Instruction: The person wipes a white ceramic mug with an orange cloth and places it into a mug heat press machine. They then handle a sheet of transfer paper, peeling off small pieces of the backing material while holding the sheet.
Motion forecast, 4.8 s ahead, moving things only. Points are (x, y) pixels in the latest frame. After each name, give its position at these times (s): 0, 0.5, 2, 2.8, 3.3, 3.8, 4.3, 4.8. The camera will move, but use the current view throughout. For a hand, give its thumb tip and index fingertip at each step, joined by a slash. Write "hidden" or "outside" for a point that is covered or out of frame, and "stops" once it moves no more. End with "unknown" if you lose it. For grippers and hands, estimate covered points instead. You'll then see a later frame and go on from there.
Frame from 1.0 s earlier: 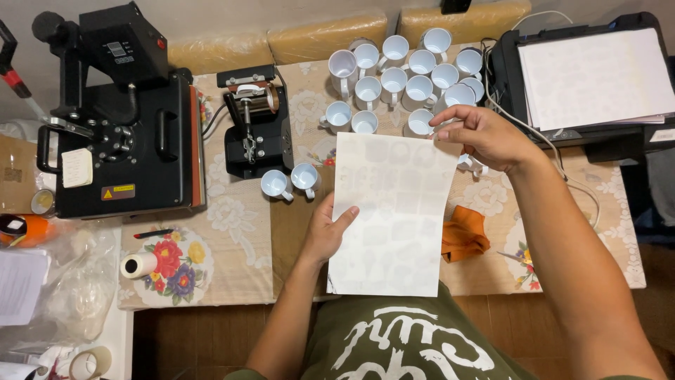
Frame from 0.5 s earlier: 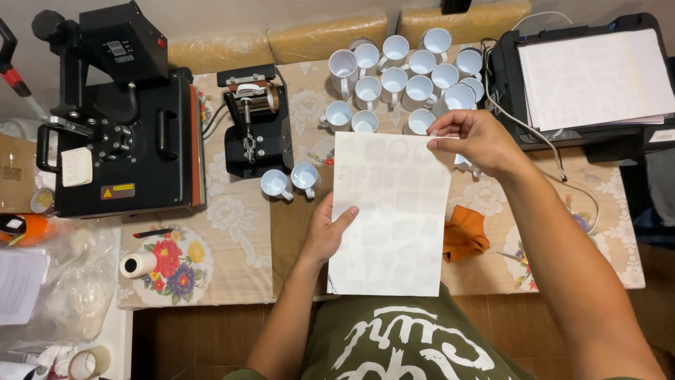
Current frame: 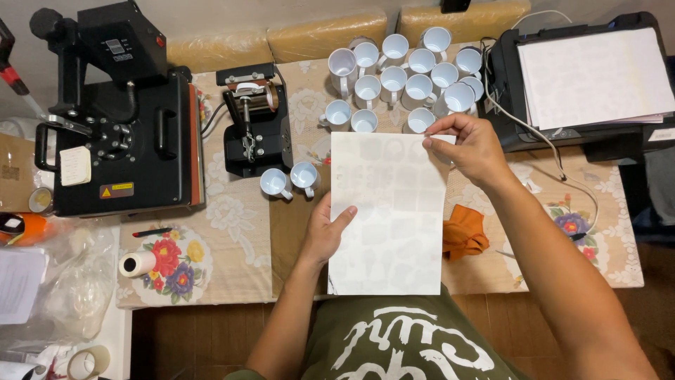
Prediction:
white transfer paper sheet: (387, 213) (386, 212) (389, 216) (387, 214) (386, 214) (386, 207) (367, 188) (350, 191)
left hand: (355, 205)/(353, 196) (355, 205)/(352, 196) (359, 207)/(358, 197) (356, 204)/(354, 198) (356, 204)/(354, 198) (354, 199)/(352, 192) (335, 185)/(331, 178) (323, 193)/(319, 188)
right hand: (427, 144)/(430, 127) (440, 149)/(426, 135) (431, 143)/(433, 124) (430, 141)/(437, 120) (427, 148)/(437, 127) (426, 140)/(431, 128) (402, 196)/(401, 183) (392, 225)/(393, 210)

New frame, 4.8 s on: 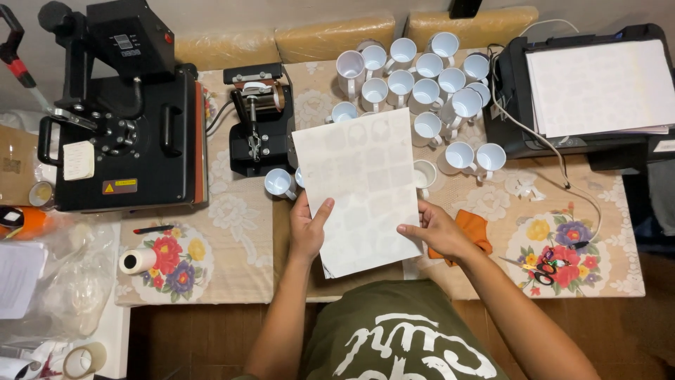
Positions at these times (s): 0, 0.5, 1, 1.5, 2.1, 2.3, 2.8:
white transfer paper sheet: (359, 193) (324, 237) (319, 251) (346, 244) (369, 228) (366, 220) (366, 222)
left hand: (332, 195)/(328, 189) (307, 236)/(304, 240) (302, 252)/(299, 256) (330, 241)/(326, 240) (349, 225)/(330, 217) (345, 219)/(328, 212) (345, 221)/(330, 212)
right hand: (399, 229)/(399, 213) (378, 259)/(378, 245) (368, 214)/(370, 209) (401, 219)/(400, 216) (421, 196)/(419, 190) (421, 200)/(418, 193) (416, 195)/(418, 193)

